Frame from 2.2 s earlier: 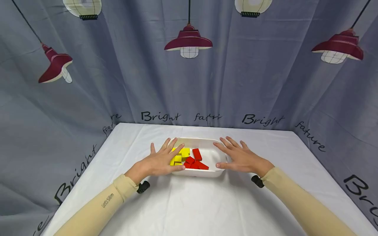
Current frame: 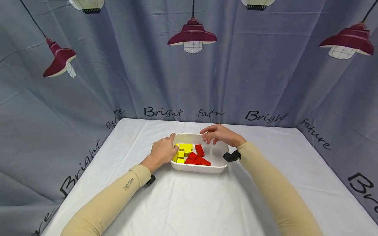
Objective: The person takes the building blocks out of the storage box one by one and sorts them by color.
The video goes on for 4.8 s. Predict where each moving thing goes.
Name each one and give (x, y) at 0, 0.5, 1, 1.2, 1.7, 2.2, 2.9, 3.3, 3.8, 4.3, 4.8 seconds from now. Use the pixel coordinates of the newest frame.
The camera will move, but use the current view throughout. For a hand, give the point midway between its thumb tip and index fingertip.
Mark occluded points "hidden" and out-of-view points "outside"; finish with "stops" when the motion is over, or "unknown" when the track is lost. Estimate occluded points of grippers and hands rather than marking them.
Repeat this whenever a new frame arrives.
right hand: (207, 135) (204, 142) (204, 147) (203, 148) (204, 150) (205, 152) (207, 151) (208, 151) (209, 152) stops

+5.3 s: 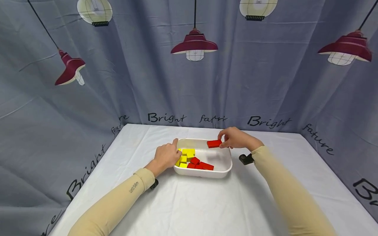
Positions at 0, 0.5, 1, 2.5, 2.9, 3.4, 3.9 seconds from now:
red rectangular block: (214, 144) (231, 138) (236, 141) (236, 151) stops
right hand: (225, 145) (241, 141) (245, 144) (245, 153) (245, 153) (244, 149) (234, 147)

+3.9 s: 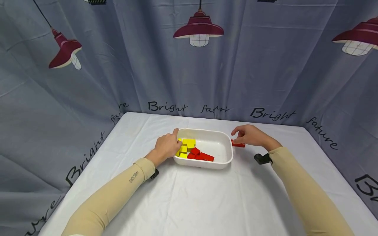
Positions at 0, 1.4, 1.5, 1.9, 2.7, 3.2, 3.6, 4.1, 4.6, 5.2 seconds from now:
red rectangular block: (207, 157) (207, 157) (207, 157) (208, 159) (208, 153) (204, 148) (203, 148) (203, 149) (202, 148) (203, 144)
right hand: (237, 140) (214, 151) (214, 152) (214, 157) (215, 152) (210, 147) (211, 151) (211, 152) (212, 151) (213, 147)

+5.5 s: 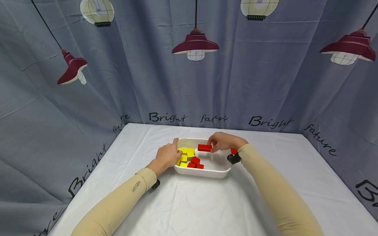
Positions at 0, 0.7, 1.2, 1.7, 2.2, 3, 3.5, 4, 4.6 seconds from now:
red rectangular block: (205, 148) (218, 142) (233, 140) (247, 144) (252, 149) (253, 151) stops
right hand: (214, 150) (228, 144) (243, 143) (257, 147) (261, 151) (262, 153) (262, 154) (261, 153) (253, 147)

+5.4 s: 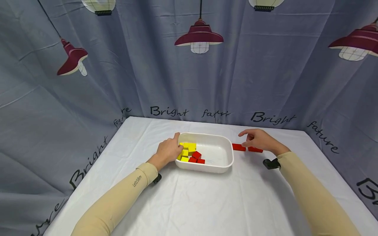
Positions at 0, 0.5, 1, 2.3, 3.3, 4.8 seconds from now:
right hand: (245, 141) (237, 139) (228, 140) (209, 148) (204, 154) (204, 155)

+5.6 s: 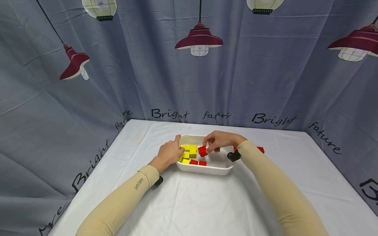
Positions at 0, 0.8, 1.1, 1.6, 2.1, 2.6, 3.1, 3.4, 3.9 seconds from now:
red cube block: (203, 151) (216, 146) (221, 144) (231, 143) (239, 144) (245, 148) (242, 153) stops
right hand: (210, 151) (224, 146) (229, 145) (240, 143) (247, 144) (252, 148) (249, 153) stops

